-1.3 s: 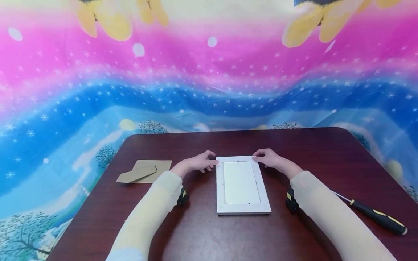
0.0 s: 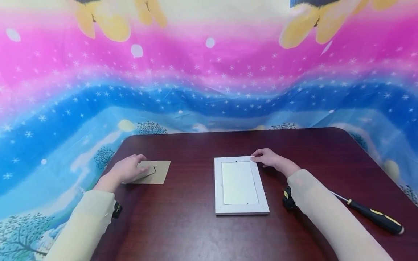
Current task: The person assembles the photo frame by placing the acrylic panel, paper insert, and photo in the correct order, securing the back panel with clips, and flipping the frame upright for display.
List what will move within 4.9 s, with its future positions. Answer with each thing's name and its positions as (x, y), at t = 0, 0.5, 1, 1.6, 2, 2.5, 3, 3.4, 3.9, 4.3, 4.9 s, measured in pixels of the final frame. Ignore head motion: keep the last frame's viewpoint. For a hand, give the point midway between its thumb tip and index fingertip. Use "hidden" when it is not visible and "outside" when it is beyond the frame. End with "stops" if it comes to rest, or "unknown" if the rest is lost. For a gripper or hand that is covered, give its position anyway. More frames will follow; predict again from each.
brown frame back panel with stand: (148, 173) (148, 172) (148, 172) (148, 171) (148, 171) (149, 161) (163, 156) (182, 154) (209, 164) (219, 172) (226, 178)
left hand: (149, 165) (153, 171) (152, 171) (153, 171) (152, 168) (151, 160) (165, 153) (182, 150) (212, 161) (224, 167) (233, 173)

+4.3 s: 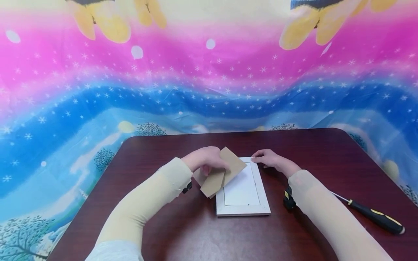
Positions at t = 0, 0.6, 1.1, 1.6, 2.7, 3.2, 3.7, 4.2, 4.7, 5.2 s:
brown frame back panel with stand: (219, 173) (227, 179) (228, 180) (227, 180) (226, 181) (226, 181) (226, 181) (229, 181) (233, 183) (238, 183)
left hand: (225, 168) (233, 173) (234, 176) (233, 176) (229, 167) (233, 180) (232, 179) (235, 176) (236, 178) (242, 181)

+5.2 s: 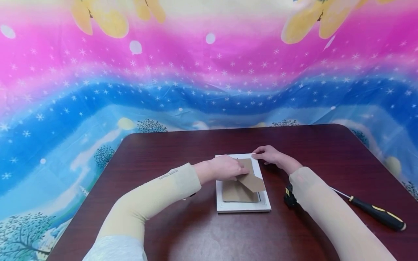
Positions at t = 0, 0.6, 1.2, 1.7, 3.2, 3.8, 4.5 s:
left hand: (243, 178) (243, 178) (243, 178) (247, 181) (233, 155) (226, 161) (226, 164)

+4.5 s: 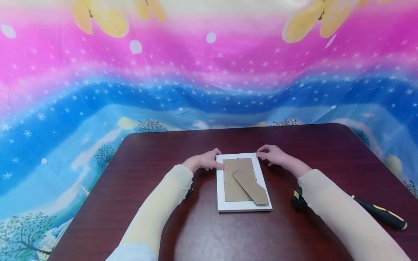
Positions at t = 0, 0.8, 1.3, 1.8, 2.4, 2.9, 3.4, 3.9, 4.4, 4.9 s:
black and yellow screwdriver: (361, 202) (361, 202) hidden hidden (330, 184) (310, 180) (304, 183) (302, 192) (299, 196) (298, 196)

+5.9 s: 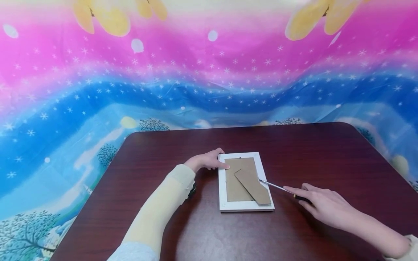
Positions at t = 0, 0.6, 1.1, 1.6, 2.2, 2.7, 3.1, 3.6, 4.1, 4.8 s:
black and yellow screwdriver: (301, 198) (301, 196) (297, 192) (293, 191) (293, 174) (273, 163) (271, 165) (271, 173) (273, 164) (272, 167)
right hand: (294, 196) (293, 195) (293, 194) (293, 191) (286, 174) (268, 166) (267, 167) (266, 173) (268, 165) (270, 166)

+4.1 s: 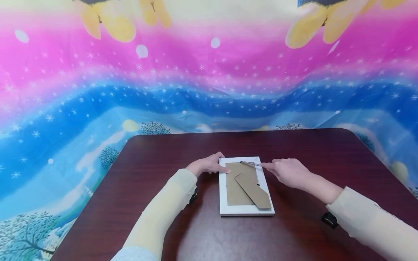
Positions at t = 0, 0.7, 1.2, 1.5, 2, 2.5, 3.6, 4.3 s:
black and yellow screwdriver: (273, 167) (272, 171) (269, 175) (270, 175) (275, 168) (272, 177) (256, 180) (259, 189)
right hand: (268, 169) (270, 170) (271, 174) (271, 172) (269, 166) (266, 178) (253, 185) (255, 191)

